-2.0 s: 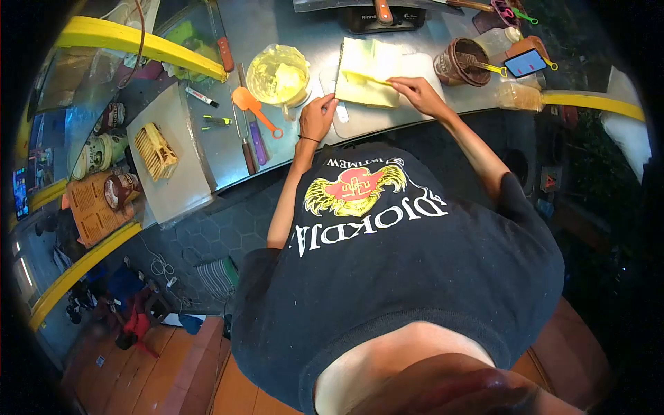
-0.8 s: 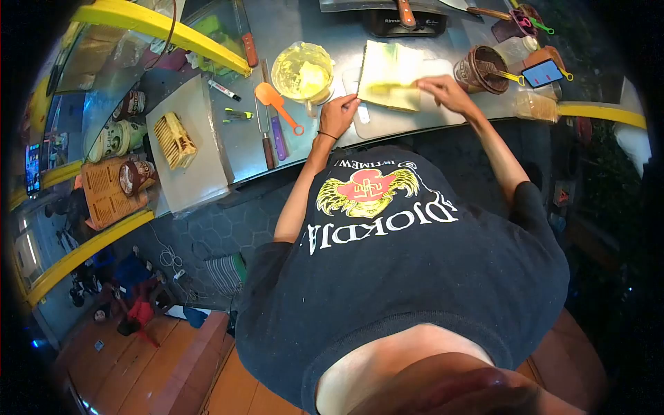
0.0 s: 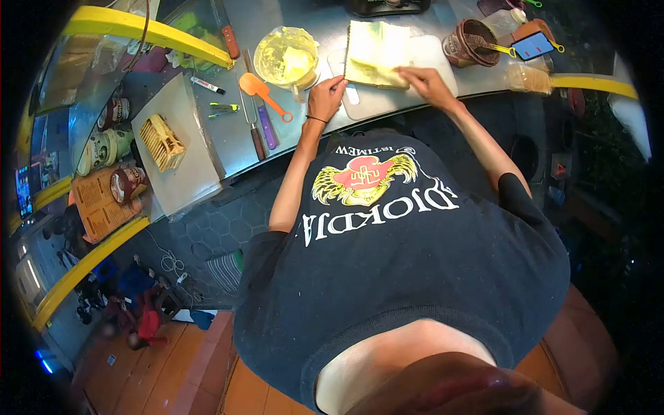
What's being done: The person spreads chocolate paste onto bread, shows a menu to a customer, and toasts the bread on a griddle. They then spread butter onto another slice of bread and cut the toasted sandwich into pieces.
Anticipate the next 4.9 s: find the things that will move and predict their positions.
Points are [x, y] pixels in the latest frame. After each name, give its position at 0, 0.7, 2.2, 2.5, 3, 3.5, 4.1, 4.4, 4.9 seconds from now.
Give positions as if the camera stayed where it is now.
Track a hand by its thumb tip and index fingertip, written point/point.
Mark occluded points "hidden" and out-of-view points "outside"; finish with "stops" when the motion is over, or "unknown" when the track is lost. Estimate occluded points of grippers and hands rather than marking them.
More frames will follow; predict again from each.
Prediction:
yellow plastic spatula: [382, 70] [413, 36] [402, 83] [399, 80] [405, 74] [412, 93] [416, 40] [420, 40] [426, 55]
left hand: [346, 80]/[343, 74] [375, 87]/[340, 52] stops
right hand: [406, 71]/[400, 66] [441, 53]/[433, 51] [438, 91]/[433, 86] [435, 92]/[430, 84] [437, 93]/[431, 88] [441, 99]/[434, 92] [445, 60]/[441, 51] [443, 65]/[439, 54] [438, 56]/[433, 58]

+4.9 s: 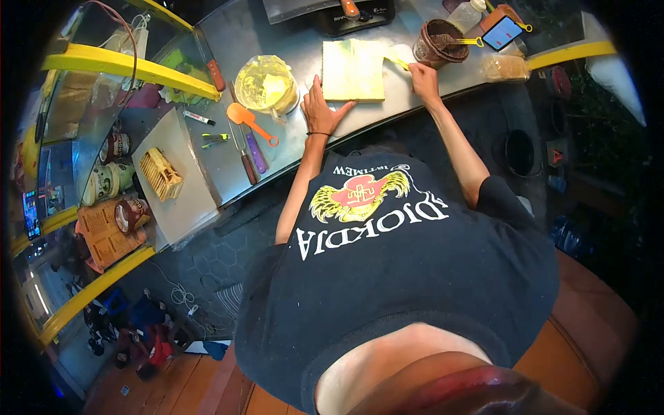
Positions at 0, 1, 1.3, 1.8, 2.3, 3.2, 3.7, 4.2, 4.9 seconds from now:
yellow plastic spatula: [399, 63] [273, 81] stops
wide buttered white bread: [353, 71] [352, 71] [355, 73] [353, 60] outside outside stops
metal scraper with orange-brown handle: [348, 3] [348, 3] [348, 3] [348, 3] [348, 3] [346, 2] outside outside outside
left hand: [355, 101]/[316, 73] [340, 107]/[338, 101] [332, 104]/[339, 100] [320, 109]/[336, 96] [338, 106]/[343, 102] [363, 5]/[370, 17] outside outside outside
right hand: [410, 62]/[405, 65] [353, 27]/[359, 33] [343, 32]/[349, 36] [343, 18]/[349, 21] outside outside outside outside outside

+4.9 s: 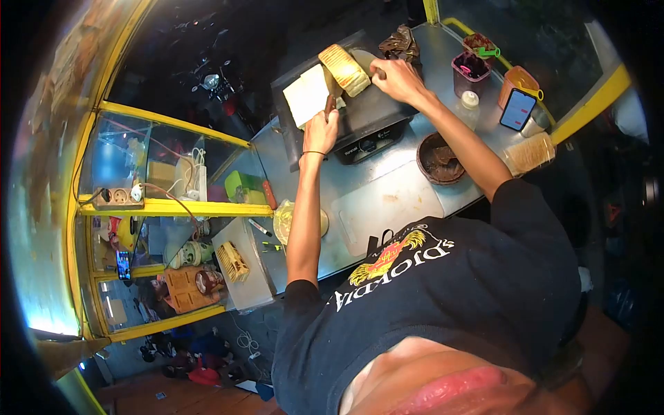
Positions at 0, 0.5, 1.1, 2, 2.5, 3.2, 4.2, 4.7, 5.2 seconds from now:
metal scraper with orange-brown handle: [331, 94] [333, 102] [275, 135] [318, 150] stops
metal scraper with dark brown handle: [373, 68] [380, 73] [393, 68] [377, 113] [377, 113] [377, 113] [377, 113] hidden hidden
long knife with purple handle: [291, 252] [291, 252] [291, 252] [291, 252] [282, 260] [218, 252] [234, 280] [233, 272] [235, 268]
carving fork with dark wooden handle: [289, 263] [289, 263] hidden hidden [277, 270] [236, 291] [228, 284] [223, 281] [224, 265]
left hand: [335, 108]/[329, 117] [336, 119]/[330, 130] [285, 146]/[288, 155] [299, 274]/[300, 273] [289, 284]/[281, 281] [236, 300]/[234, 294] [230, 291]/[228, 284] [225, 287]/[224, 280] [222, 270]/[223, 263]
right hand: [376, 73]/[374, 65] [383, 81]/[383, 73] [391, 77]/[392, 72] [316, 271]/[307, 262] [282, 273]/[283, 268] [221, 251]/[223, 246] [244, 292]/[242, 284] [241, 285]/[241, 278] [244, 281]/[244, 275]

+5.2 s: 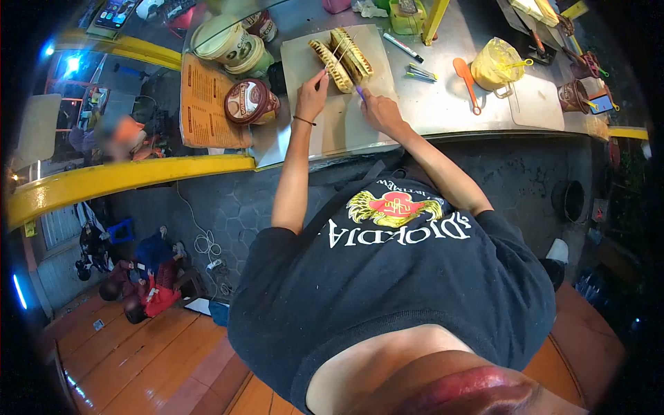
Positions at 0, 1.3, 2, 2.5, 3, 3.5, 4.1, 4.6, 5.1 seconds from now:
long knife with purple handle: [353, 79] [359, 83] [388, 129] [367, 75] [367, 80] [396, 114] [387, 69] [394, 79] [385, 86]
carving fork with dark wooden handle: [327, 70] [331, 68] [330, 68] [317, 69] [342, 63] [314, 81] [310, 85] [265, 11] [340, 5]
toasted sandwich with dark grill stripes: [341, 59] [342, 60] [342, 62] [339, 62] [348, 51] [354, 54] [335, 47] stops
left hand: [326, 74]/[325, 67] [332, 74]/[328, 69] [332, 76]/[328, 71] [326, 82]/[328, 74] [351, 76]/[342, 59] [317, 92]/[316, 83] [319, 98]/[311, 87] outside/[288, 17] outside/[348, 11]
right hand: [365, 101]/[367, 93] [376, 116]/[377, 107] [409, 160]/[408, 146] [383, 97]/[382, 89] [378, 99]/[373, 101] [421, 141]/[416, 127] [402, 96]/[401, 87] [410, 110]/[410, 101] [401, 120]/[401, 106]

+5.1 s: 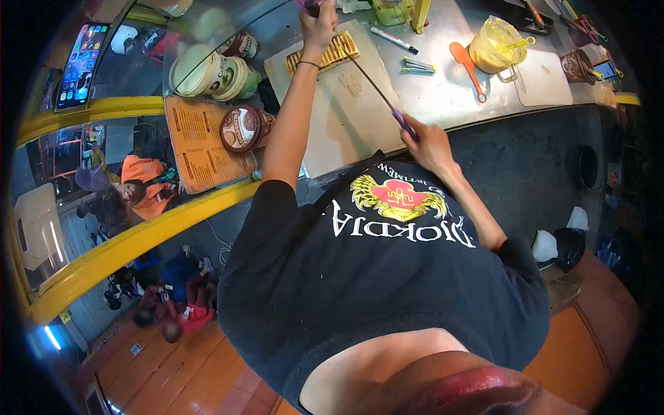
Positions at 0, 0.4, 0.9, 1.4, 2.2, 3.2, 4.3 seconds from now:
long knife with purple handle: [382, 95] [356, 76] [343, 52] [367, 95] [341, 64] [348, 84] [348, 84]
carving fork with dark wooden handle: [315, 12] [316, 11] [313, 12] [318, 14] [304, 20] stops
left hand: outside/[326, 17] outside/[326, 16] outside/[327, 18] outside/[329, 18] outside/[310, 22] [312, 1]/[309, 23] [312, 1]/[307, 23]
right hand: [404, 129]/[402, 112] [366, 94]/[369, 87] [353, 78]/[356, 70] [386, 119]/[380, 102] [358, 91]/[359, 79] [359, 105]/[362, 98] [361, 110]/[364, 101]

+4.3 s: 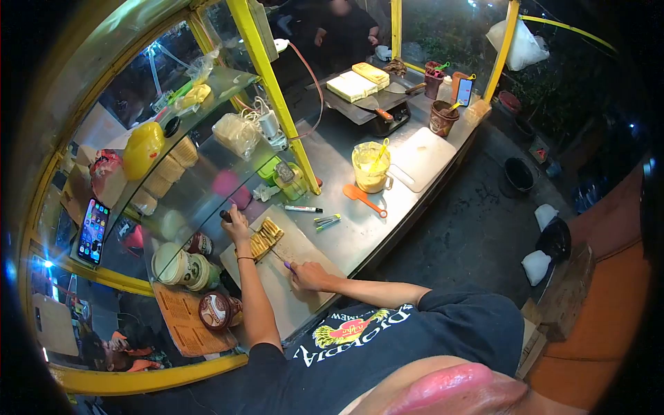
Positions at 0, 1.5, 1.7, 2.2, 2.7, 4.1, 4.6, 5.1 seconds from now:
long knife with purple handle: [278, 256] [292, 265] [282, 257] [405, 146] [319, 269] [258, 252] [268, 263] [258, 251]
carving fork with dark wooden handle: [232, 220] [232, 221] [231, 221] [232, 222] [218, 238] [225, 229] stops
left hand: [233, 202]/[235, 219] [231, 204]/[236, 219] [232, 203]/[235, 219] [233, 202]/[236, 220] [207, 218]/[212, 236] [228, 215]/[231, 229] stops
right hand: [294, 272]/[294, 265] [303, 274]/[303, 269] [301, 272]/[299, 265] [414, 172]/[404, 170] [356, 288]/[341, 272] [277, 272]/[274, 262] [281, 275]/[277, 267] [274, 270]/[274, 264]

